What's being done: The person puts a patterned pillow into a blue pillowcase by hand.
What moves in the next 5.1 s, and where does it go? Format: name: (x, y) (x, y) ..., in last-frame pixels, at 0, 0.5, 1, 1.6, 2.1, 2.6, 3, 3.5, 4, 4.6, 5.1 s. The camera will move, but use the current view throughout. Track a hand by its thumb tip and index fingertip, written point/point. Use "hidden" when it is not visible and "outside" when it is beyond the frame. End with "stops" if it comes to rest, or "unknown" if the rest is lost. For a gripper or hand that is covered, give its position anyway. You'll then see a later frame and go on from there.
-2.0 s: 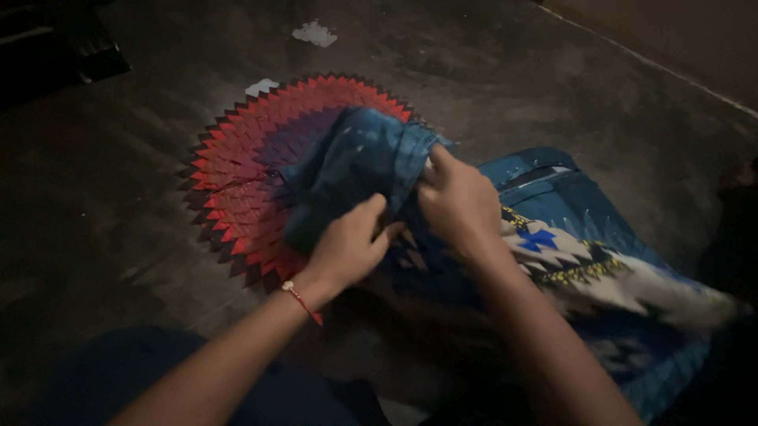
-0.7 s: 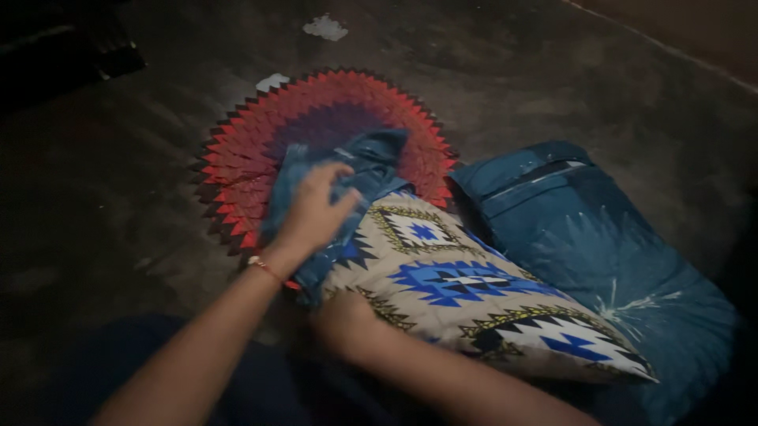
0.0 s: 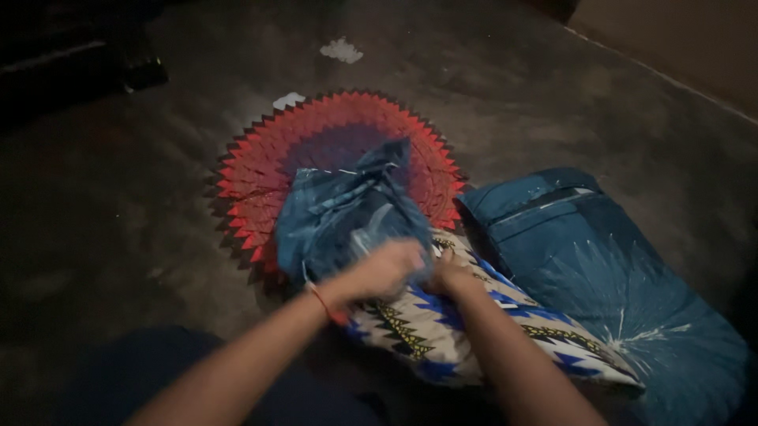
patterned pillow: (474, 319) (486, 319) (498, 326) (498, 300) (467, 361) (481, 363) (588, 281) (530, 336) (506, 322) (506, 324) (547, 317)
blue pillowcase: (353, 219) (361, 216) (381, 200) (311, 214) (318, 284) (344, 301) (385, 165) (344, 196) (343, 192) (339, 214) (363, 196)
left hand: (412, 264)/(411, 262) (422, 299)/(407, 277) (394, 215)/(384, 195) (338, 220)/(337, 203) (388, 251)/(373, 257) (393, 281)/(394, 273) (369, 210)/(363, 187) (384, 222)/(336, 172) (317, 196)/(315, 195) (403, 255)/(389, 229) (413, 272)/(403, 255)
right hand: (419, 276)/(430, 246) (430, 255)/(464, 247) (476, 206)/(483, 207) (381, 226)/(390, 227) (394, 277)/(405, 252) (407, 283)/(415, 259) (467, 190)/(463, 181) (404, 251)/(410, 206) (380, 273)/(383, 222) (375, 269)/(374, 248) (422, 228)/(429, 210)

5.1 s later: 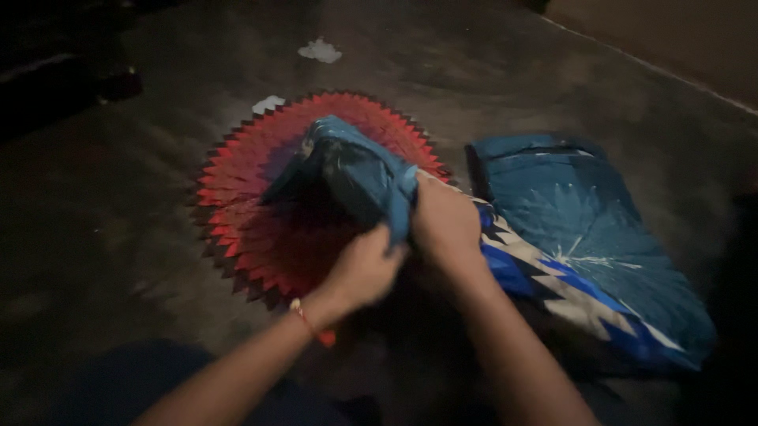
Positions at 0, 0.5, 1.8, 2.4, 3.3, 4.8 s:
patterned pillow: (533, 278) (504, 282) (380, 268) (396, 285) (401, 306) (412, 315)
blue pillowcase: (349, 175) (339, 190) (325, 136) (355, 107) (303, 165) (343, 187)
left hand: (402, 247)/(392, 233) (390, 221)/(365, 250) (284, 200)/(283, 204) (318, 164)/(302, 138) (354, 194)/(339, 187) (397, 250)/(383, 232)
right hand: (409, 201)/(414, 185) (417, 231)/(430, 194) (448, 188)/(437, 206) (358, 228)/(376, 156) (360, 252)/(357, 186) (412, 221)/(422, 207)

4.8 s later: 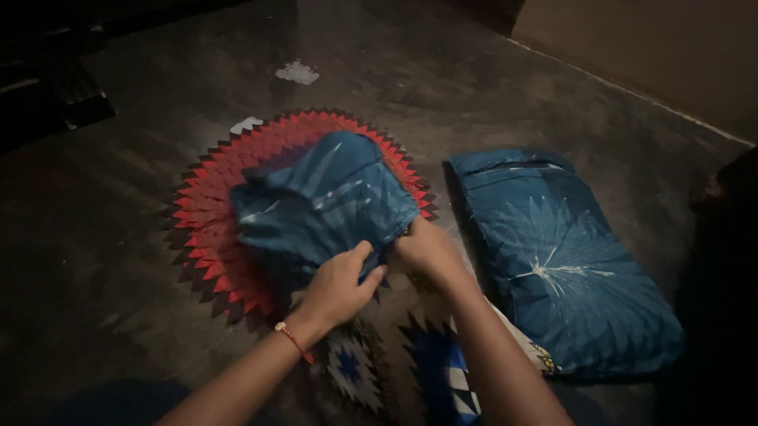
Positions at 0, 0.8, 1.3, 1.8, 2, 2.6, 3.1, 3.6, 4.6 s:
patterned pillow: (397, 331) (405, 315) (443, 302) (404, 294) (399, 293) (388, 294) (378, 303) (378, 301) (364, 290)
blue pillowcase: (326, 207) (337, 206) (376, 139) (330, 148) (332, 144) (311, 155) stops
left hand: (380, 267)/(367, 249) (369, 284)/(345, 268) (368, 266)/(346, 223) (317, 219)/(302, 189) (310, 211)/(299, 194) (301, 216)/(303, 227) (299, 202)/(298, 197) (320, 226)/(313, 220) (305, 224)/(297, 213)
right hand: (395, 239)/(404, 224) (415, 218)/(419, 206) (405, 209)/(405, 198) (338, 256)/(352, 212) (357, 270)/(371, 196) (331, 266)/(326, 201) (323, 265)/(315, 204) (329, 261)/(322, 210) (353, 324)/(357, 230)

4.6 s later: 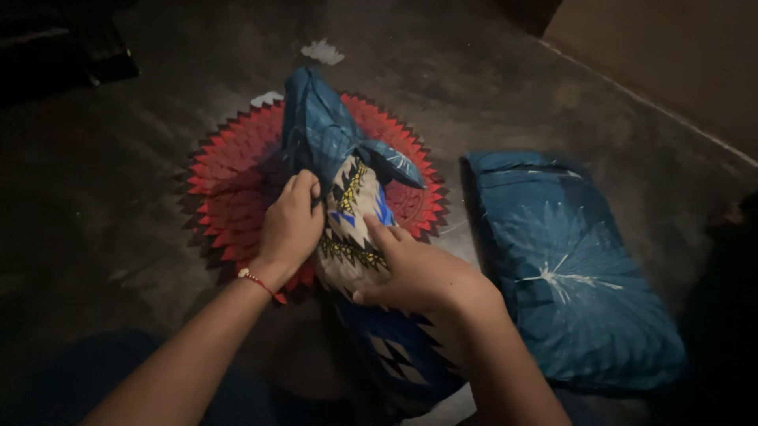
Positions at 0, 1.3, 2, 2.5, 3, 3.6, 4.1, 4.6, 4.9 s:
patterned pillow: (373, 272) (339, 290) (355, 317) (346, 308) (342, 312) (345, 287) (350, 294) (346, 288) (343, 290)
blue pillowcase: (326, 133) (358, 126) (390, 189) (391, 191) (385, 186) (324, 157) (325, 174) (323, 165) (324, 176)
left hand: (317, 203)/(311, 191) (307, 210)/(281, 162) (363, 299)/(359, 247) (383, 347)/(377, 263) (382, 317)/(377, 260) (353, 251)/(345, 234) (312, 251)/(315, 238) (349, 250)/(336, 198) (349, 256)/(346, 236)
right hand: (360, 305)/(370, 213) (361, 204)/(383, 159) (408, 241)/(414, 227) (396, 237)/(427, 190) (383, 217)/(381, 215) (363, 242)/(366, 226) (314, 319)/(332, 254) (391, 234)/(410, 212) (374, 258)/(408, 225)

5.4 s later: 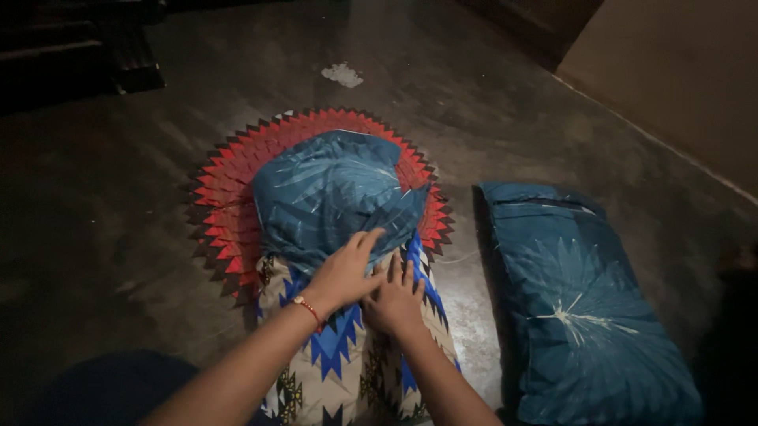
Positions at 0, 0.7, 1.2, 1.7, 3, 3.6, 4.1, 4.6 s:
patterned pillow: (353, 319) (353, 321) (351, 326) (354, 336) (346, 339) (349, 335) (350, 345) (350, 348)
blue pillowcase: (335, 199) (340, 206) (340, 217) (338, 216) (344, 218) (344, 217) (343, 223) (342, 227)
left hand: (380, 275)/(378, 232) (360, 286)/(368, 273) (306, 300)/(307, 292) (365, 339)/(383, 271) (358, 330)/(368, 260) (339, 284)/(346, 265) (308, 302)/(312, 288) (305, 331)/(299, 298)
right hand: (364, 295)/(379, 265) (390, 283)/(403, 266) (395, 275)/(405, 256) (403, 261)/(406, 259) (389, 277)/(385, 265) (368, 289)/(366, 272) (368, 294)/(362, 274) (370, 307)/(363, 290)

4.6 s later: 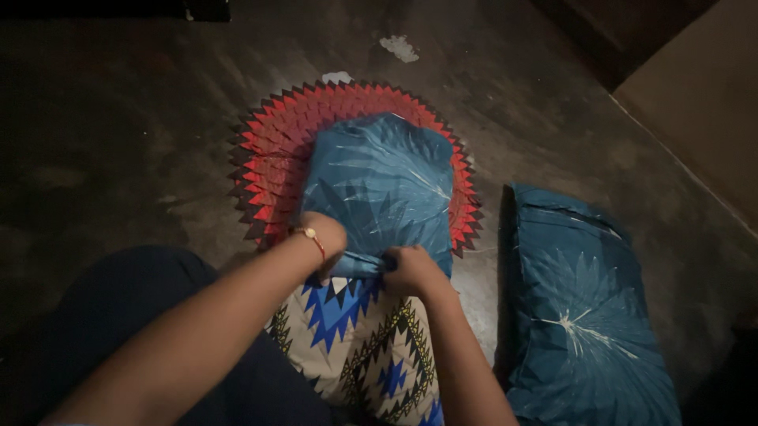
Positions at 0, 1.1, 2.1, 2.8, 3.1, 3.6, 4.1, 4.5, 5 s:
patterned pillow: (361, 310) (366, 313) (366, 318) (366, 320) (366, 316) (413, 299) (416, 286) (396, 282) (408, 273)
blue pillowcase: (379, 195) (385, 198) (386, 203) (382, 205) (379, 201) (415, 163) (447, 151) (416, 177) (427, 177)
left hand: (324, 284)/(323, 253) (327, 233)/(329, 225) (320, 238)/(319, 226) (338, 228)/(337, 227) (365, 292)/(383, 250) (364, 258)/(385, 205) (343, 254)/(342, 241) (376, 238)/(374, 200) (384, 236)/(393, 221)
right hand: (389, 277)/(385, 259) (427, 277)/(420, 262) (447, 285)/(448, 280) (428, 268)/(431, 269) (436, 254)/(464, 249) (457, 206)/(467, 215) (372, 253)/(372, 234) (403, 250)/(417, 227) (394, 284)/(421, 242)

